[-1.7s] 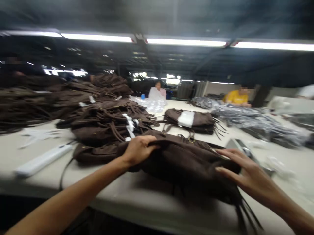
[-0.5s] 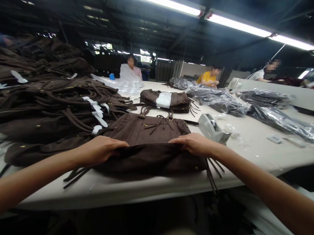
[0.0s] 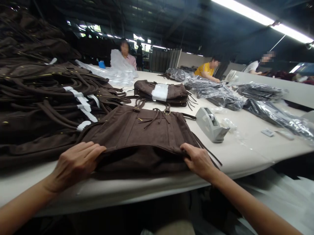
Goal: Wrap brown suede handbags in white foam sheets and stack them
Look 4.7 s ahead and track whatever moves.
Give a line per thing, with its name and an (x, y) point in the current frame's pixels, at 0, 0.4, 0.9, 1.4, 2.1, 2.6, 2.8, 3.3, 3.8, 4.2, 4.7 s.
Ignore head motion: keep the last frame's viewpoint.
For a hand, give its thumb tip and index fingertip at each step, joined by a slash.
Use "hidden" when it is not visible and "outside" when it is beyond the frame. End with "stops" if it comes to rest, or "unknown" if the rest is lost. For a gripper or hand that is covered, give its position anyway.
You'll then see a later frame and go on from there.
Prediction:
brown suede handbag: (145, 138) (143, 137) (138, 135) (139, 136) (148, 131) (148, 131) (149, 132) (148, 132) (146, 137) (142, 140) (140, 137)
left hand: (100, 155)/(106, 152) (129, 160)/(125, 154) (107, 157)/(124, 154) (105, 171)/(123, 156) (111, 126)/(124, 121) (110, 139)/(129, 142) (112, 137)/(125, 137) (127, 149)/(139, 145) (126, 153)/(136, 153) (121, 167)/(132, 163) (120, 158)/(131, 155)
right hand: (187, 156)/(180, 151) (164, 163)/(167, 149) (163, 156)/(163, 160) (166, 161)/(160, 160) (178, 136)/(172, 128) (178, 140)/(169, 134) (174, 149)/(167, 146) (169, 145)/(165, 142) (164, 164)/(159, 161) (166, 168)/(166, 165) (179, 156)/(176, 152)

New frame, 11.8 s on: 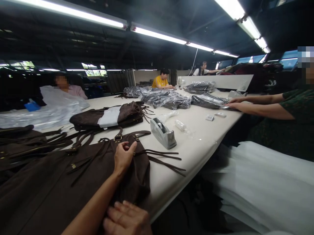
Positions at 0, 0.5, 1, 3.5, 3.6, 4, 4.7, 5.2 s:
brown suede handbag: (76, 186) (81, 178) (77, 184) (78, 185) (75, 187) (80, 185) (81, 186) (73, 195)
left hand: (135, 144)/(128, 144) (116, 151)/(116, 144) unknown
right hand: (104, 231)/(101, 225) (149, 147)/(148, 148) (130, 152)/(131, 148) (135, 160)/(131, 164) unknown

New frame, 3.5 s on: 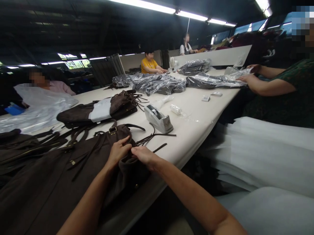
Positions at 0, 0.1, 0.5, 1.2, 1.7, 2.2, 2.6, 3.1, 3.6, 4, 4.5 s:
brown suede handbag: (76, 180) (74, 182) (78, 180) (78, 180) (72, 189) (66, 192) (62, 195) (66, 193) (69, 190) (65, 196) (77, 195)
left hand: (130, 146)/(131, 137) (129, 146)/(130, 137) (124, 143)/(126, 138) (130, 138)/(132, 140) (125, 135)/(126, 136) (128, 135)/(127, 135) (129, 135)/(127, 135) (129, 136)/(128, 135) (130, 133)/(126, 135) (128, 138)/(124, 138) outside

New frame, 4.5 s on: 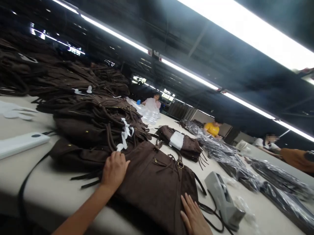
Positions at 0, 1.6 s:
left hand: (127, 158)/(125, 156) (104, 179)/(109, 176)
right hand: (183, 212)/(179, 199) (136, 144)/(136, 142)

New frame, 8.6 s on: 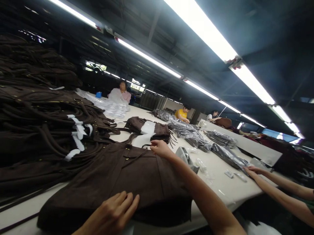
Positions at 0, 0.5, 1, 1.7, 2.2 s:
white foam sheet: (142, 140) (141, 140) (146, 133) (141, 163) (143, 165)
right hand: (149, 150)/(149, 146) (146, 141)/(147, 143) (148, 141)/(148, 141) (147, 172)/(146, 170) (141, 183)/(137, 176)

